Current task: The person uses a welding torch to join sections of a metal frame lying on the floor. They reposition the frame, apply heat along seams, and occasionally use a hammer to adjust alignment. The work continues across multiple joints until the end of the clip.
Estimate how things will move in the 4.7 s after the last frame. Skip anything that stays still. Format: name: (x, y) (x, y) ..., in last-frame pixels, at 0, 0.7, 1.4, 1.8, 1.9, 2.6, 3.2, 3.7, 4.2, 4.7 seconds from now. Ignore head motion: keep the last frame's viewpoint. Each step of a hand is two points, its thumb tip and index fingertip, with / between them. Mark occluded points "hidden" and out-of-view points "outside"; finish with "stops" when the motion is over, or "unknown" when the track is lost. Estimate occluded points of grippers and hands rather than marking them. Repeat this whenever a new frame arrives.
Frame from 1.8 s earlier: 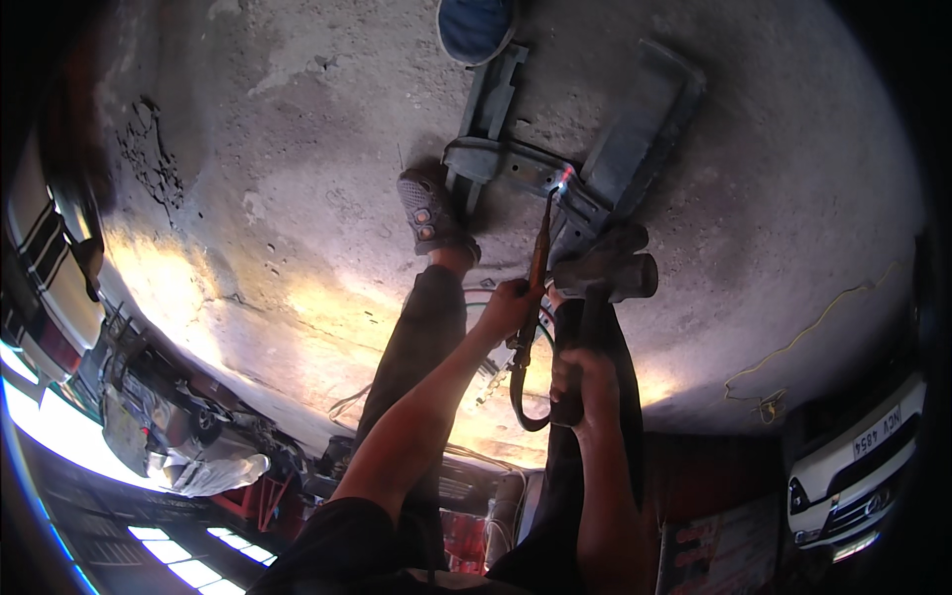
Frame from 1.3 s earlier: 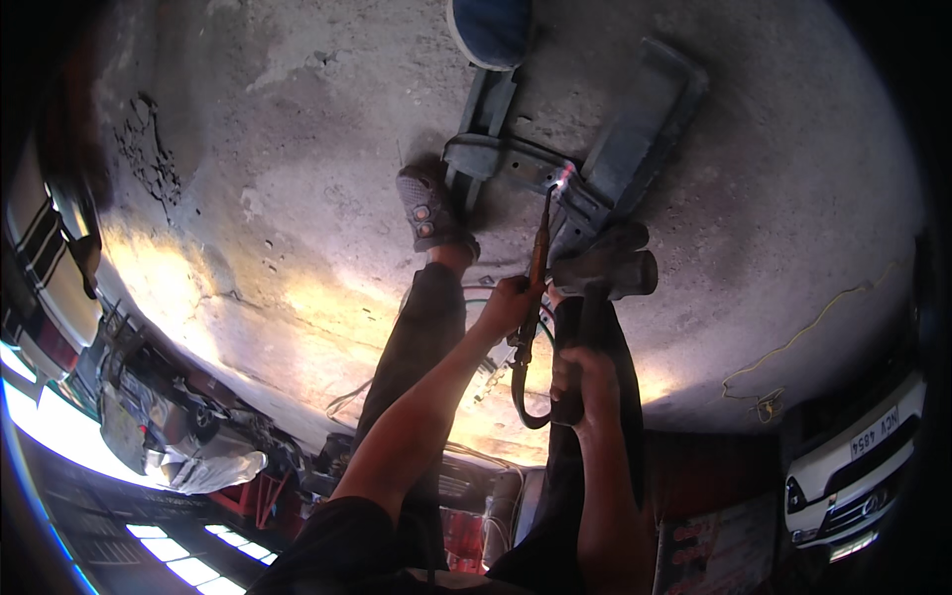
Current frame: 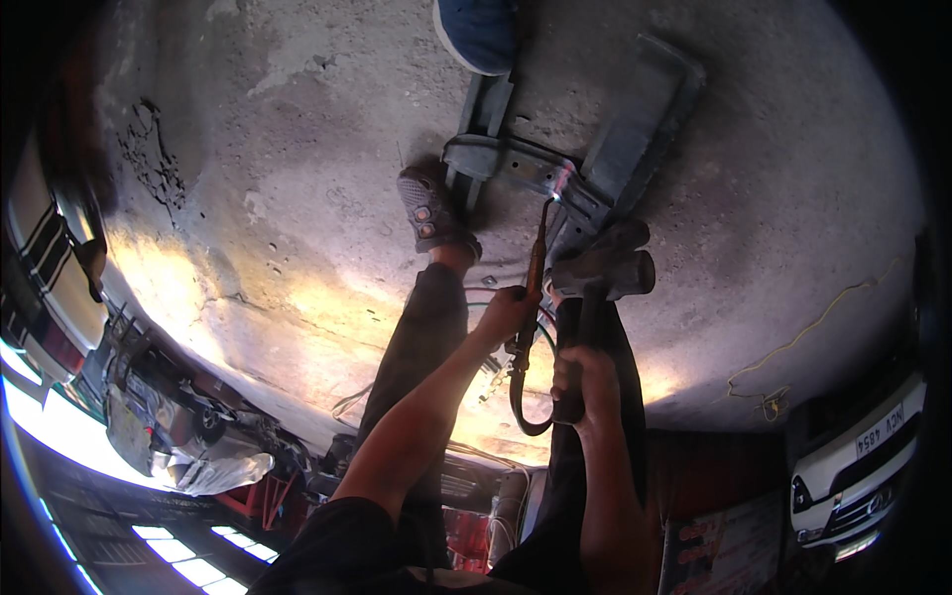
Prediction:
short-handled sledgehammer: (598, 289) (599, 288) (597, 289) (597, 288) (596, 288) (597, 287) (598, 285) (584, 282) (403, 364) (564, 285)
right hand: (569, 349)/(571, 356) (571, 350)/(568, 354) (569, 350)/(569, 353) (569, 351)/(567, 355) (569, 351)/(567, 355) (569, 353)/(567, 356) (568, 355)/(567, 363) (576, 368)/(576, 371) (525, 333)/(518, 317) (611, 352)/(618, 328)

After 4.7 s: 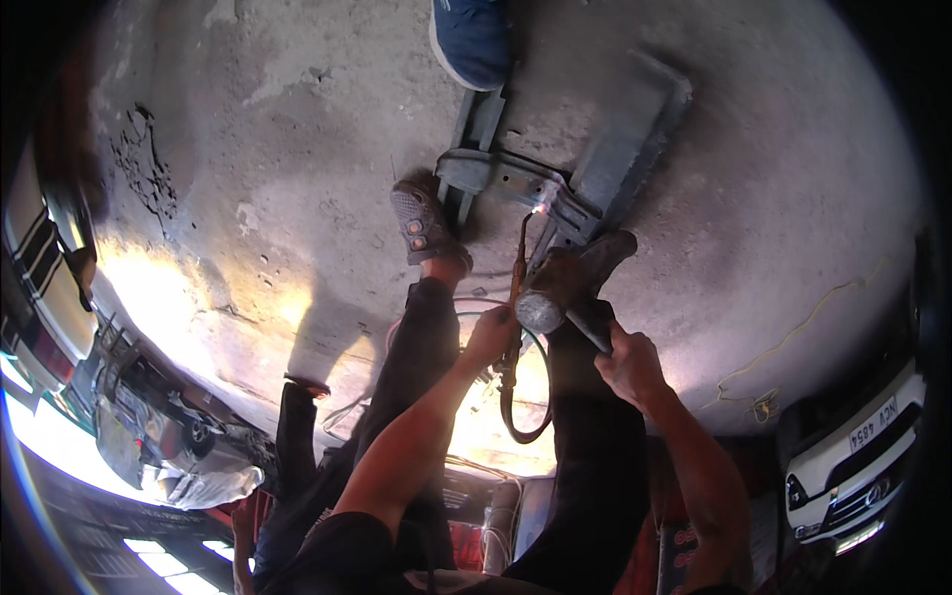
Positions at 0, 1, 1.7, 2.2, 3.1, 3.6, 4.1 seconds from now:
brass gas welding torch: (516, 292) (518, 243) (506, 293) (514, 285) (530, 276) (516, 276) (521, 277)
short-handled sledgehammer: (555, 295) (544, 306) (534, 291) (351, 447) (444, 392) (580, 249) (567, 234)
red and green gas hose: (525, 439) (524, 441) (522, 441) (529, 326) (526, 424) stops
left hand: (520, 316)/(517, 330) (522, 316)/(519, 319) (506, 323)/(508, 333) (518, 313)/(516, 314) (532, 302)/(528, 307) (518, 300)/(513, 304) (526, 296)/(521, 304)
right hand: (602, 358)/(608, 335) (602, 363)/(609, 346) (592, 336)/(598, 317) (499, 408)/(493, 390) (548, 392)/(550, 375) (613, 320)/(613, 296) (614, 292)/(619, 276)

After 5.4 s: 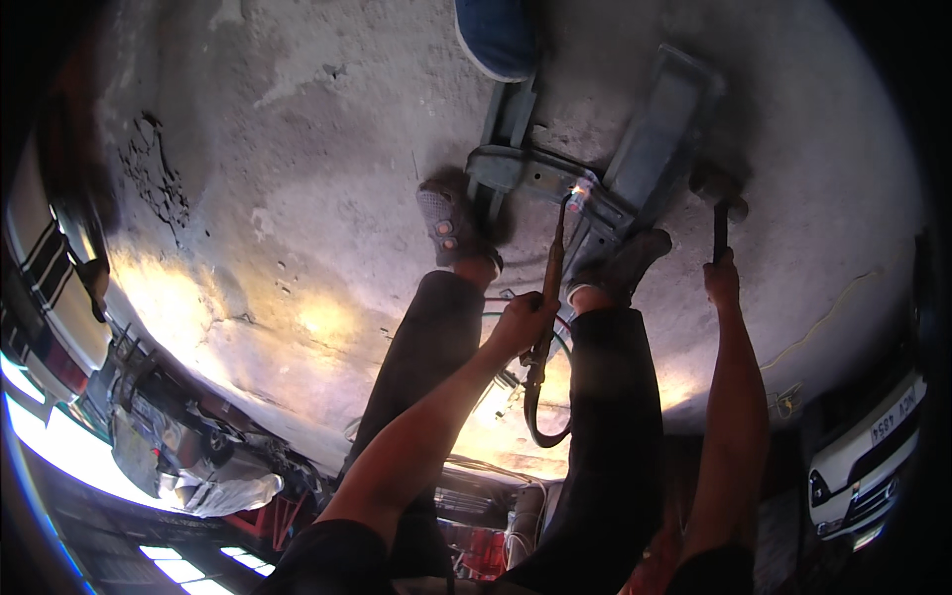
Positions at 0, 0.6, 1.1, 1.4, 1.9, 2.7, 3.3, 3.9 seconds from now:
brass gas welding torch: (552, 281) (545, 313) (595, 361) (668, 415) (700, 418) (658, 381) (677, 379) (677, 387)
short-handled sledgehammer: (718, 199) (702, 219) stops
dark grey metal frame: (568, 181) (568, 181) (568, 181) (568, 181) (568, 181) (568, 181) (549, 232) (531, 249)
red and green gas hose: (549, 442) (558, 429) (493, 384) (541, 460) (591, 477) (577, 375) (587, 388) (576, 431)
left hand: (556, 300)/(546, 314) (554, 331)/(538, 340) (592, 398)/(572, 388) (503, 378)/(501, 382) (590, 430)/(582, 428) (557, 312)/(540, 305) (572, 282)/(532, 278) (539, 317)/(516, 293)
right hand: (707, 263)/(724, 249) (489, 423)/(530, 376) (536, 481)/(579, 429) (599, 500)/(649, 454) (657, 478)/(683, 438) (595, 447)/(628, 428) (622, 458)/(646, 435) (637, 459)/(659, 436)

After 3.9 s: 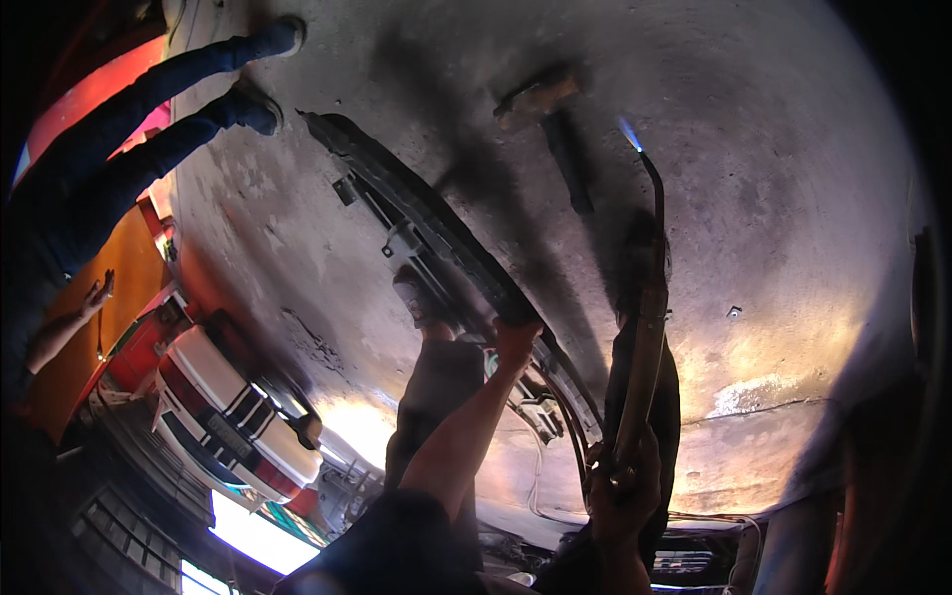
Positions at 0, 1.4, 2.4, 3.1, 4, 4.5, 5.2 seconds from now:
brass gas welding torch: (649, 327) (600, 338) (560, 355) (561, 343) (473, 373) (338, 320) (333, 303)
dark grey metal frame: (469, 275) (424, 258) (373, 329) (427, 259) (457, 249) (417, 247) (417, 247)
red and green gas hose: (574, 439) (528, 467) (477, 496) (444, 477) (435, 433) (390, 412) (385, 406)
left hand: (539, 327)/(517, 316) (512, 326)/(496, 316) (430, 408)/(431, 401) (434, 384)/(435, 379) (414, 319)/(423, 314) (411, 392)/(422, 382) (397, 364)/(408, 349)
right hand: (606, 465)/(635, 420) (554, 453)/(590, 411) (526, 474)/(561, 420) (506, 480)/(548, 426) (444, 482)/(467, 448) (350, 386)/(355, 352) (344, 360)/(346, 321)

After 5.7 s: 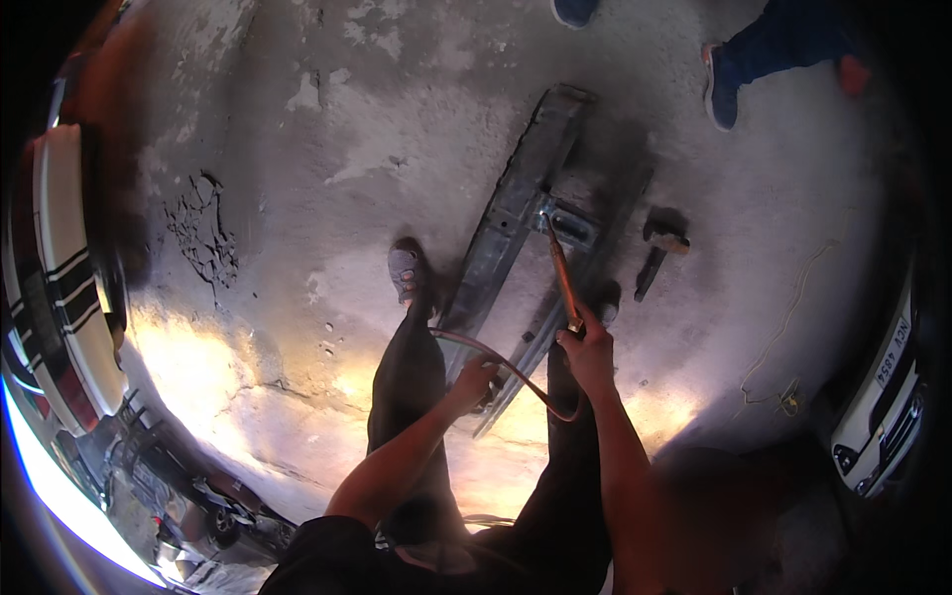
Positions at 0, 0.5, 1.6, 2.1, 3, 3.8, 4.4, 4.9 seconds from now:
brass gas welding torch: (565, 283) (590, 297) (568, 267) (574, 261) (569, 263) stops
red and green gas hose: (524, 381) (559, 389) (553, 354) (565, 369) (559, 354) stops
left hand: (496, 365)/(502, 361) (605, 443)/(609, 436) (574, 289)/(574, 309) (580, 279)/(580, 303) (575, 276)/(576, 303) (568, 286)/(572, 302) (564, 289)/(568, 303) (570, 280)/(570, 305)
right hand: (564, 330)/(576, 299) (591, 345)/(595, 306) (575, 331)/(580, 300) (580, 326)/(585, 290) (578, 329)/(583, 287) (574, 337)/(583, 289) stops

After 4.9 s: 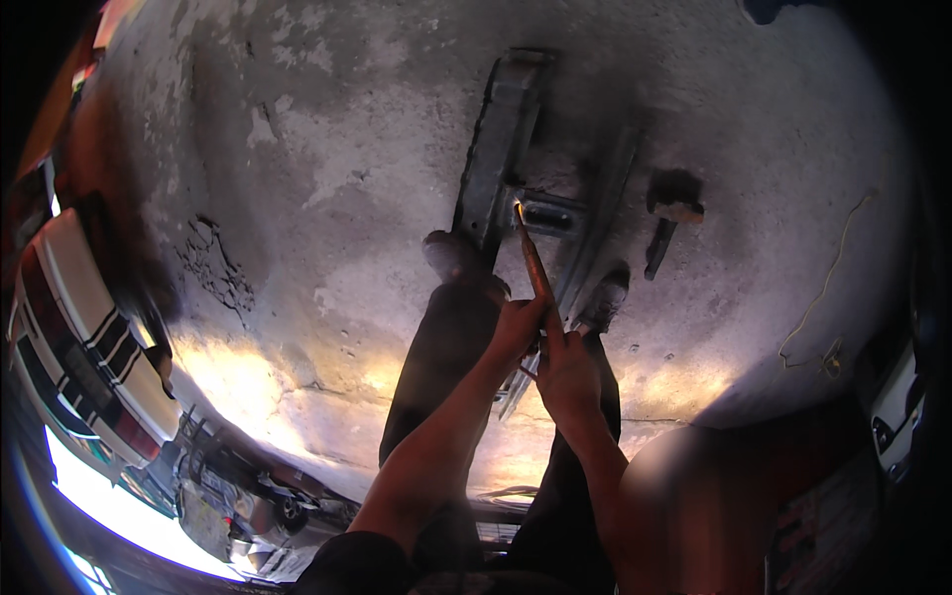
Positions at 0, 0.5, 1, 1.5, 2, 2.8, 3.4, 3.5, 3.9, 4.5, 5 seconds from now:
red and green gas hose: (528, 372) (527, 369) (527, 369) (525, 367) (529, 380) (533, 385) (540, 387) (539, 387) (545, 391) (552, 396) (551, 396)
left hand: (543, 291)/(547, 316) (545, 290)/(548, 316) (545, 291)/(547, 317) (545, 291)/(548, 313) (550, 303)/(551, 325) (557, 308)/(555, 326) (560, 303)/(558, 323) (559, 302)/(558, 323) (557, 299)/(559, 318) (558, 312)/(559, 307) (554, 299)/(558, 312)

